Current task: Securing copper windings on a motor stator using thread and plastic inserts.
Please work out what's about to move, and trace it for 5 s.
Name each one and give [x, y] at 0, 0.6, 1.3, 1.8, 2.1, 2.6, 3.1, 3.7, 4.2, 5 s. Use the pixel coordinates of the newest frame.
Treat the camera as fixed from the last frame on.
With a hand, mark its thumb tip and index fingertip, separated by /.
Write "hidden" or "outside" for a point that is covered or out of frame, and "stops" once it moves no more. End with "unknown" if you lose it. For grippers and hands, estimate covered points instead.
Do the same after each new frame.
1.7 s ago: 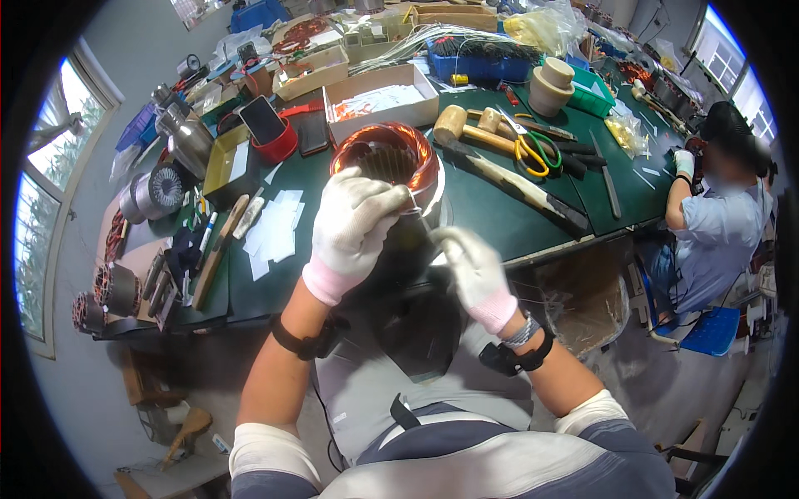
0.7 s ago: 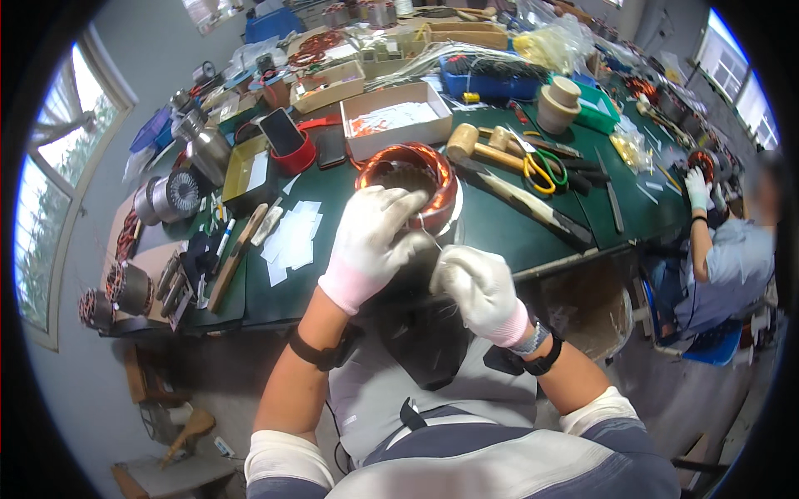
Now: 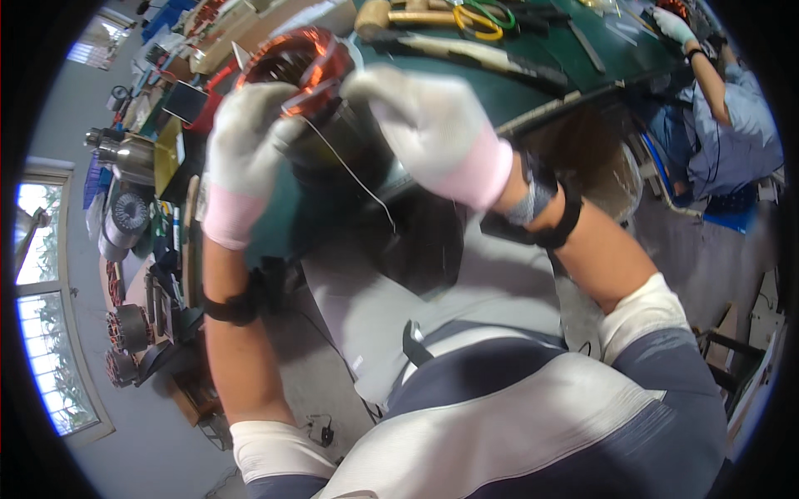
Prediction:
motor stator with copper windings: [310, 97] [332, 123] [303, 91] [292, 95] [299, 80] [283, 90] [285, 89] [301, 89] [327, 87] [295, 84]
white binding thread: [353, 175] [364, 182] [349, 170] [344, 156] [367, 133] [388, 139] [424, 178] [475, 148] [377, 115] [340, 183]
left hand: [295, 119]/[290, 92] [298, 116]/[292, 88] [303, 125]/[303, 73] [296, 119]/[250, 46] [318, 119]/[321, 79] [315, 132]/[319, 96] [311, 130]/[314, 97] [306, 124]/[315, 94] [295, 114]/[308, 85] [334, 130]/[325, 104]
right hand: [378, 108]/[348, 91] [338, 75]/[321, 74] [346, 133]/[340, 104] [296, 91]/[293, 88] [409, 134]/[401, 122] [550, 187]/[504, 184] [636, 246]/[633, 236] [603, 234]/[598, 227] [426, 124]/[415, 116] [356, 103]/[360, 147]

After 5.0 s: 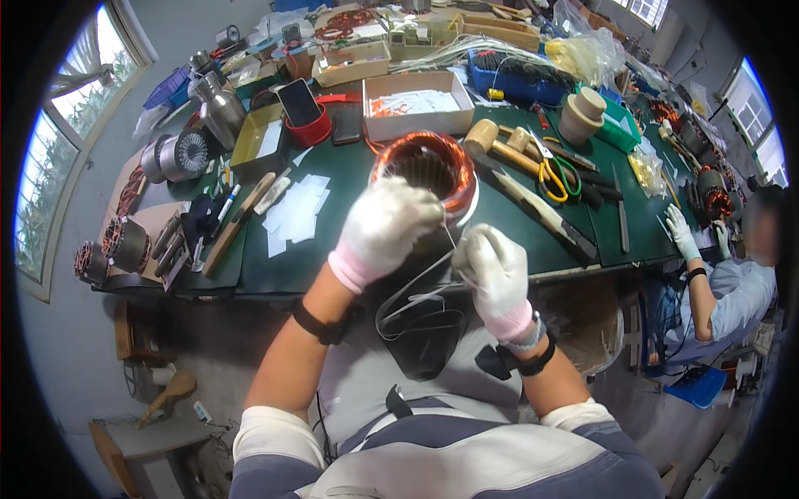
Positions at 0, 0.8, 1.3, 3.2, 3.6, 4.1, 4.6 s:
motor stator with copper windings: [424, 182] [428, 187] [427, 191] [410, 202] [419, 195] [428, 194] [423, 184]
white binding thread: [424, 274] [437, 265] [431, 276] [445, 278] [433, 285] [449, 272] [487, 257]
left hand: [430, 231]/[440, 213] [413, 220]/[419, 198] [428, 222]/[439, 191] [377, 217]/[398, 183] [389, 220]/[408, 174] [397, 215]/[426, 182] [462, 221]/[476, 182]
right hand: [470, 234]/[453, 261] [482, 259]/[482, 234] [445, 236]/[454, 222] [534, 313]/[530, 297] [483, 364]/[476, 353] [502, 257]/[497, 241] [482, 165]/[475, 167]

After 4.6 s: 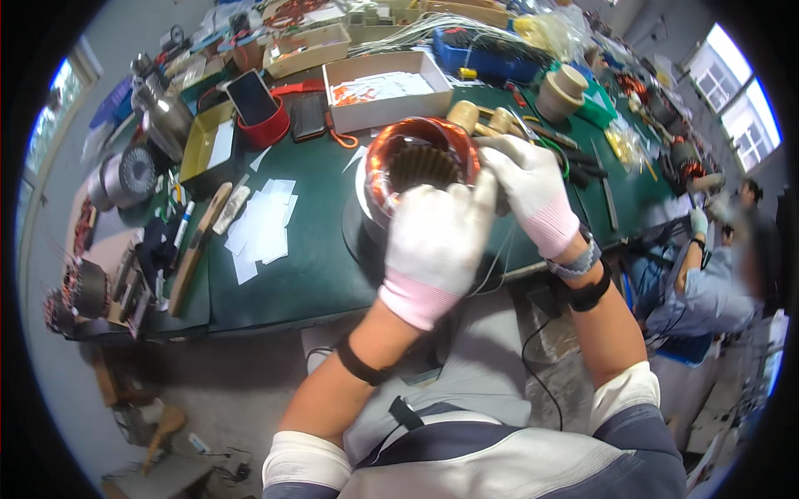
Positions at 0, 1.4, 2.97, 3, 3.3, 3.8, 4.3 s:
motor stator with copper windings: [419, 178] [424, 177] [436, 197] [438, 199] [432, 195] [438, 195] [431, 190]
white binding thread: [497, 256] [456, 271] [475, 333] [471, 311] [433, 290] [450, 271] [441, 261]
left hand: [468, 219]/[485, 173] [407, 230]/[445, 206] [409, 215]/[416, 188] [413, 213]/[419, 186] [410, 216]/[419, 185] [416, 213]/[442, 138] [418, 220]/[446, 176]
right hand: [485, 151]/[473, 153] [465, 212]/[454, 187] [506, 295]/[508, 271] [514, 266]/[515, 245] [455, 250]/[461, 237] [483, 249]/[505, 193] [461, 266]/[455, 248]

